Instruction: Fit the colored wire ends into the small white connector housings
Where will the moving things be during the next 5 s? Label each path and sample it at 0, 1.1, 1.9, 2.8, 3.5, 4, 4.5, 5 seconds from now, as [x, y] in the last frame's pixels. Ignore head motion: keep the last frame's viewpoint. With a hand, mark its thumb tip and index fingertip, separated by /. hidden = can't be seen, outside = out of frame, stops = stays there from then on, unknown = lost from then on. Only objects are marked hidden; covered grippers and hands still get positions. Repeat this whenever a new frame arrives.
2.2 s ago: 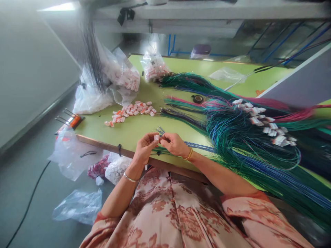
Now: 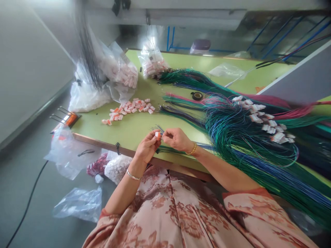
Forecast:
thin dark wire: hidden hidden hidden [190, 122] [189, 129] [185, 136] [187, 148] [187, 150]
left hand: [158, 137]/[158, 132] [163, 137]/[161, 134] [163, 135]/[161, 132] [164, 135]/[163, 131] [163, 134]/[161, 132] [162, 132]/[160, 129] [162, 132]/[160, 128] [165, 131]/[162, 129]
right hand: [163, 140]/[164, 141] [164, 141]/[165, 143] [183, 110]/[182, 111] [164, 108]/[163, 108] [165, 115]/[165, 116] [165, 125]/[166, 126] [167, 133]/[169, 136] [166, 134]/[169, 136]

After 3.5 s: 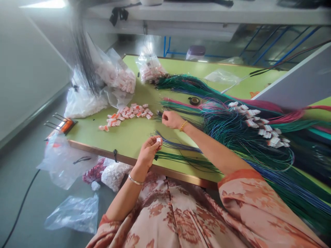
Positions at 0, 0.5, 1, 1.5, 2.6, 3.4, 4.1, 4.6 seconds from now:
small white connector housing: [159, 141] [158, 138] [159, 137] [161, 137] [160, 138] [162, 135] [163, 135] [164, 136]
thin dark wire: [187, 134] [183, 143] [186, 155] [186, 157] [187, 161] [187, 159] [191, 164] [191, 167]
left hand: [161, 141]/[160, 138] [160, 139]/[158, 135] [161, 138]/[158, 134] [163, 138]/[160, 135] [162, 138]/[160, 135] [163, 136]/[161, 132] [164, 135]/[162, 132] [167, 136]/[164, 133]
right hand: [163, 121]/[163, 121] [164, 132]/[164, 133] [165, 140]/[168, 142] [165, 140]/[168, 142] [165, 125]/[163, 126] [169, 131]/[167, 133] [170, 139]/[171, 142] [168, 139]/[169, 143]

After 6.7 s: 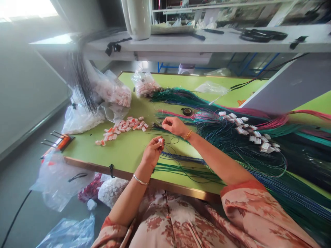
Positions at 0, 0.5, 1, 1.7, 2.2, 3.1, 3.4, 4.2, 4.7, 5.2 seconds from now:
small white connector housing: [161, 141] [163, 139] [164, 141] [163, 139] [162, 139] [163, 139] [164, 134] [167, 131] stops
left hand: [163, 142]/[161, 138] [163, 140]/[162, 136] [167, 140]/[164, 137] [166, 139]/[164, 137] [165, 140]/[163, 137] [165, 139]/[163, 137] [166, 135]/[164, 132] [170, 132]/[167, 128] stops
right hand: [163, 127]/[163, 128] [168, 142]/[169, 143] [167, 143]/[169, 144] [169, 136]/[168, 137] [172, 120]/[171, 121] [163, 117]/[162, 118] [168, 125]/[168, 125] [175, 132]/[174, 132] [172, 133]/[172, 134] [170, 133]/[171, 135]

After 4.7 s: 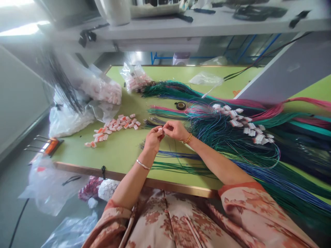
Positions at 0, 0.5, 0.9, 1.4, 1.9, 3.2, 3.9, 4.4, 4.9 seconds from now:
thin pink wire: hidden hidden hidden [175, 111] [171, 112] [177, 133] [177, 136] hidden hidden
right hand: [163, 131]/[164, 131] [162, 131]/[163, 132] [166, 111]/[165, 112] [165, 112]/[164, 111] [156, 108]/[156, 108] [163, 129]/[164, 130] [161, 130]/[162, 132] [162, 123]/[162, 125] [158, 106]/[158, 106]

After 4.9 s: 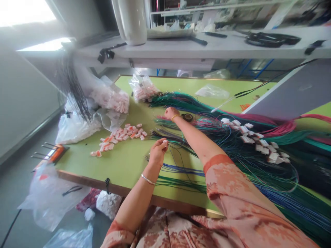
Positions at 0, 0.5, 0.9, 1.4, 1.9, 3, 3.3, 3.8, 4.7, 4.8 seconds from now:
small white connector housing: [165, 142] [166, 142] [165, 140] [166, 133] [167, 133] [168, 135] [169, 131] [195, 129] [226, 120] [227, 120]
thin teal wire: hidden [184, 100] [186, 120] [190, 131] [189, 132] [188, 138] hidden hidden hidden hidden
left hand: [168, 141]/[165, 140] [168, 141]/[166, 139] [168, 139]/[165, 137] [171, 133]/[168, 130] [171, 133]/[168, 130] [172, 134]/[168, 134] [170, 128]/[169, 129] [184, 132]/[180, 122] [187, 129]/[186, 124] [191, 130]/[190, 119]
right hand: [165, 117]/[165, 116] [176, 99]/[176, 101] [171, 117]/[172, 118] [174, 131]/[174, 131] [176, 131]/[175, 132] [173, 135]/[172, 136] [177, 139]/[174, 131] [200, 135]/[200, 132] [232, 133]/[234, 121] [211, 140]/[209, 129]

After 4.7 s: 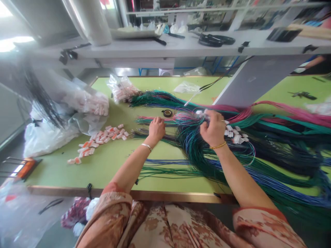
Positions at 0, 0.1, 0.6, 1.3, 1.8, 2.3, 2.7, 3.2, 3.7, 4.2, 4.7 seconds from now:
small white connector housing: hidden hidden hidden hidden hidden hidden hidden hidden hidden [109, 157] [120, 170]
left hand: [166, 125]/[165, 120] [170, 125]/[168, 115] [167, 125]/[164, 118] [156, 153]/[152, 139] [151, 153]/[148, 140] [107, 152]/[109, 144] [104, 158]/[104, 149] [106, 146]/[110, 143] [110, 147]/[113, 144] [113, 158]/[112, 152] [121, 173]/[123, 161]
right hand: [201, 124]/[202, 113] [185, 132]/[183, 122] [196, 125]/[198, 130] [177, 157]/[172, 153] [170, 163]/[166, 161] [150, 175]/[149, 174] [151, 179]/[149, 178] [143, 177]/[144, 177] [144, 177]/[144, 176] [138, 178]/[137, 178] [130, 178]/[133, 177]

